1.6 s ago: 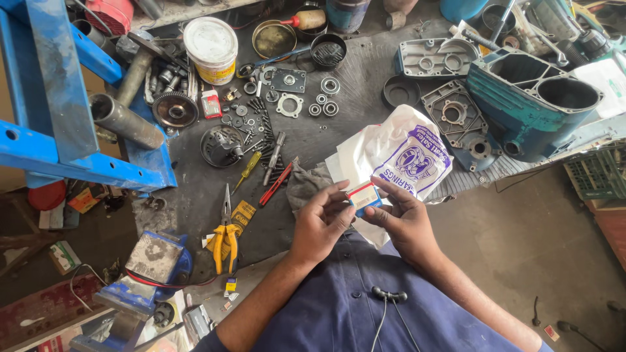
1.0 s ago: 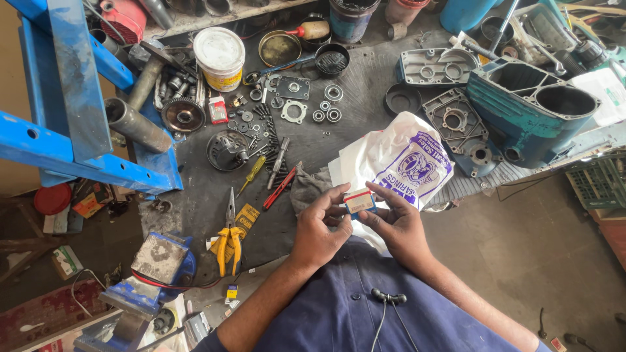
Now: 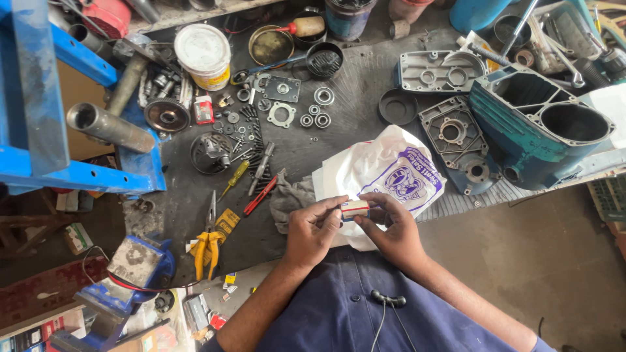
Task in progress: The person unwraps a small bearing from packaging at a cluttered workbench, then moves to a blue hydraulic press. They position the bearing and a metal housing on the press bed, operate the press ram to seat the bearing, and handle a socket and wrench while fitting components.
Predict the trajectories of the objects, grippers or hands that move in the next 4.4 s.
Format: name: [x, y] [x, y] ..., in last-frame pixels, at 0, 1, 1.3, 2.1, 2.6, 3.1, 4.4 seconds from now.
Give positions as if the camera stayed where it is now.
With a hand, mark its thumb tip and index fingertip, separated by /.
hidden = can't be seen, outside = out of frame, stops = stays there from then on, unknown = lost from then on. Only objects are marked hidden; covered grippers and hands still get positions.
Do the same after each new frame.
small blue and red SKF box: [354, 209] [351, 197] [342, 228] [345, 235] [357, 215] [356, 220] [369, 225]
left hand: [339, 210]/[345, 196] [344, 205]/[353, 188] [336, 232]/[343, 215] [325, 236]/[326, 225] [354, 232]/[349, 211] [353, 236]/[350, 225] [353, 231]/[351, 206]
right hand: [358, 221]/[362, 198] [372, 203]/[364, 197] [363, 238]/[351, 229] [364, 230]/[353, 220] [362, 215]/[355, 205] [360, 217]/[352, 211] [377, 229]/[378, 220]

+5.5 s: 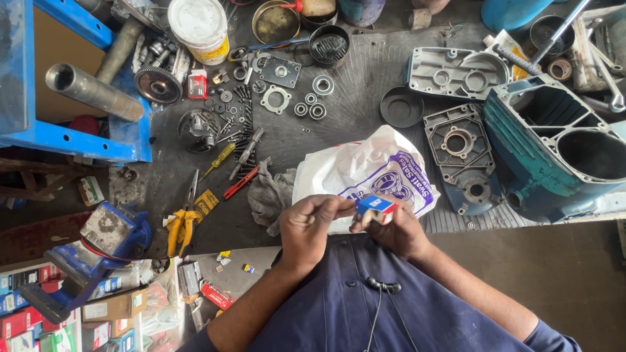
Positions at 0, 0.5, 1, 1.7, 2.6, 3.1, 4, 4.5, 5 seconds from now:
small blue and red SKF box: [375, 207] [374, 207] [368, 210] [357, 212] [367, 213] [359, 195] [358, 201] [356, 207] [385, 187]
silver shielded bearing: hidden hidden hidden hidden hidden hidden [369, 209] [351, 218] [369, 205]
clear plastic wrapper: hidden hidden hidden hidden hidden hidden [367, 208] [350, 218] [365, 205]
left hand: [340, 206]/[348, 202] [362, 220]/[362, 195] [356, 224]/[362, 201] [354, 228]/[348, 225] [328, 206]/[333, 223] [345, 194]/[345, 195] [356, 212]/[362, 205] [341, 217]/[349, 209] [362, 221]/[352, 202]
right hand: [399, 213]/[361, 199] [384, 224]/[371, 197] [373, 217]/[364, 206] [360, 226]/[356, 204] [382, 218]/[358, 194] [367, 200]/[361, 173] [377, 201]/[365, 198] [369, 221]/[361, 202] [373, 220]/[377, 197]

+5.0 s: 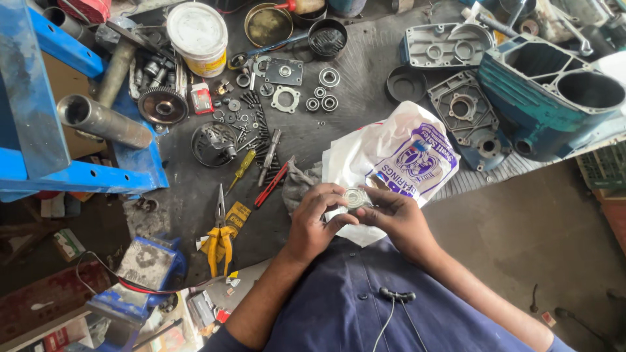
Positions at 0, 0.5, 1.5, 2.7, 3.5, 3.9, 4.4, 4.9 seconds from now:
silver shielded bearing: [356, 198] [353, 198] [341, 200] hidden [348, 203] [348, 218] [322, 104] [326, 90]
clear plastic wrapper: [353, 199] [353, 195] [344, 193] hidden [336, 203] [328, 218] [290, 212] hidden
left hand: [354, 214]/[342, 199] [350, 206]/[347, 184] [343, 197]/[341, 190] [344, 241]/[343, 238] [339, 215]/[334, 204] [334, 223]/[331, 219] [295, 209]/[293, 196] [336, 216]/[328, 188]
right hand: [363, 211]/[361, 189] [366, 202]/[367, 185] [351, 204]/[360, 196] [356, 232]/[358, 227] [348, 213]/[348, 189] [352, 233]/[340, 211] [319, 104]/[321, 100] [332, 130]/[328, 114]

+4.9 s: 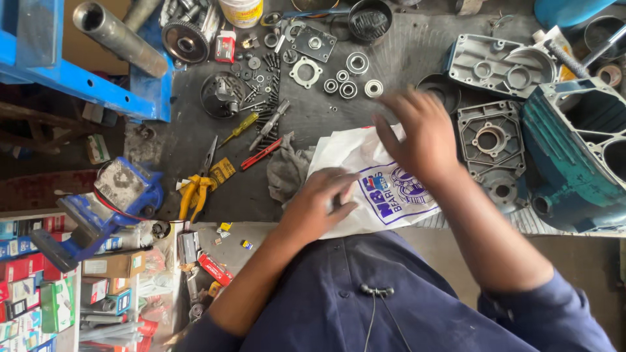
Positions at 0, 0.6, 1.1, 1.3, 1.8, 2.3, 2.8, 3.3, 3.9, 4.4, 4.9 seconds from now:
white printed plastic bag: [370, 183] [417, 175] [440, 164] [451, 157] [466, 150] [442, 158] [407, 146] [392, 163] [391, 163] [426, 168] [434, 175]
left hand: [354, 208]/[356, 179] [258, 258]/[252, 235] [269, 255]/[269, 234] [282, 256]/[287, 232] [429, 163]/[434, 166] [401, 175]/[408, 175] [393, 178]/[394, 166] [353, 235]/[349, 193] [351, 241]/[370, 224] [385, 193]/[384, 172] [400, 212]/[397, 202]
right hand: [381, 123]/[384, 105] [403, 198]/[405, 190] [368, 219]/[392, 204] [408, 210]/[419, 207] [488, 202]/[488, 189] [478, 218]/[478, 187] [443, 189]/[441, 159] [388, 198]/[400, 183] [392, 198]/[409, 173] [481, 207]/[517, 175] [491, 230]/[539, 186]

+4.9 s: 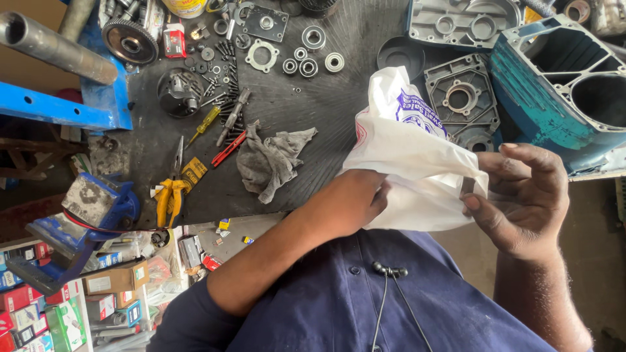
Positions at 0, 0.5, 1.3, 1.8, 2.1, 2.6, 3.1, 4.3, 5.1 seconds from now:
white printed plastic bag: [409, 156] [393, 140] [363, 154] [338, 153] [331, 164] [344, 164] [338, 157] stops
large steel ball bearing: hidden hidden hidden hidden hidden hidden [359, 172] [359, 185] [361, 183]
medium steel ball bearing: hidden hidden hidden hidden hidden [267, 223] hidden [319, 162] [335, 176]
small ball bearing: hidden hidden hidden hidden hidden hidden [308, 166] [333, 186] [334, 185]
left hand: [384, 195]/[381, 185] [416, 139]/[416, 122] [350, 180]/[364, 167] [350, 190]/[367, 185] [302, 175]/[313, 162] [253, 194]/[261, 177] [306, 140]/[309, 130] [324, 167]/[330, 142] [333, 190]/[331, 175]
right hand: [470, 202]/[509, 153] [387, 222]/[402, 190] [423, 152]/[418, 145] [421, 122]/[433, 112] [374, 199]/[353, 175] [402, 195]/[387, 186] [399, 208]/[384, 189] [358, 202]/[366, 189] [363, 202]/[366, 185]

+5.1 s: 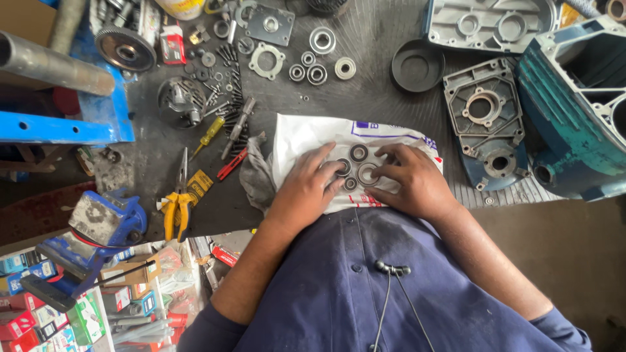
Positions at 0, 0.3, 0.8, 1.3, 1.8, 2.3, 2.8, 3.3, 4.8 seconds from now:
white printed plastic bag: [354, 161] [354, 161] [354, 161] [354, 161] [354, 161] [354, 161] [354, 161] [354, 161] [418, 250]
large steel ball bearing: [369, 174] [371, 171] [371, 168] [387, 148] [394, 138] [387, 140] [370, 141] [336, 160] [430, 210]
medium black-sealed bearing: [359, 153] [359, 153] [359, 153] [359, 153] [359, 153] [359, 153] [359, 153] [373, 141] hidden
medium steel ball bearing: [342, 167] [336, 163] [340, 157] [343, 151] [322, 125] [333, 131] [343, 137] hidden hidden
small ball bearing: [341, 177] [342, 176] [334, 164] [327, 152] [320, 142] [330, 144] [340, 147] hidden hidden
small ball bearing: [350, 184] [350, 184] [346, 173] [341, 164] [337, 155] hidden hidden hidden hidden
left hand: [340, 182]/[338, 166] [347, 181]/[335, 165] [346, 177]/[350, 164] [343, 164]/[341, 151] [317, 135]/[330, 124] [356, 159]/[350, 142] [330, 123]/[347, 126] [324, 135]/[339, 133] [428, 170]/[454, 189]
right hand: [371, 194]/[374, 176] [370, 190]/[374, 173] [367, 182]/[373, 171] [383, 163]/[397, 142] [389, 152]/[403, 125] [385, 156]/[395, 126] [380, 162]/[385, 128] [383, 143]/[382, 120] [475, 253]/[473, 242]

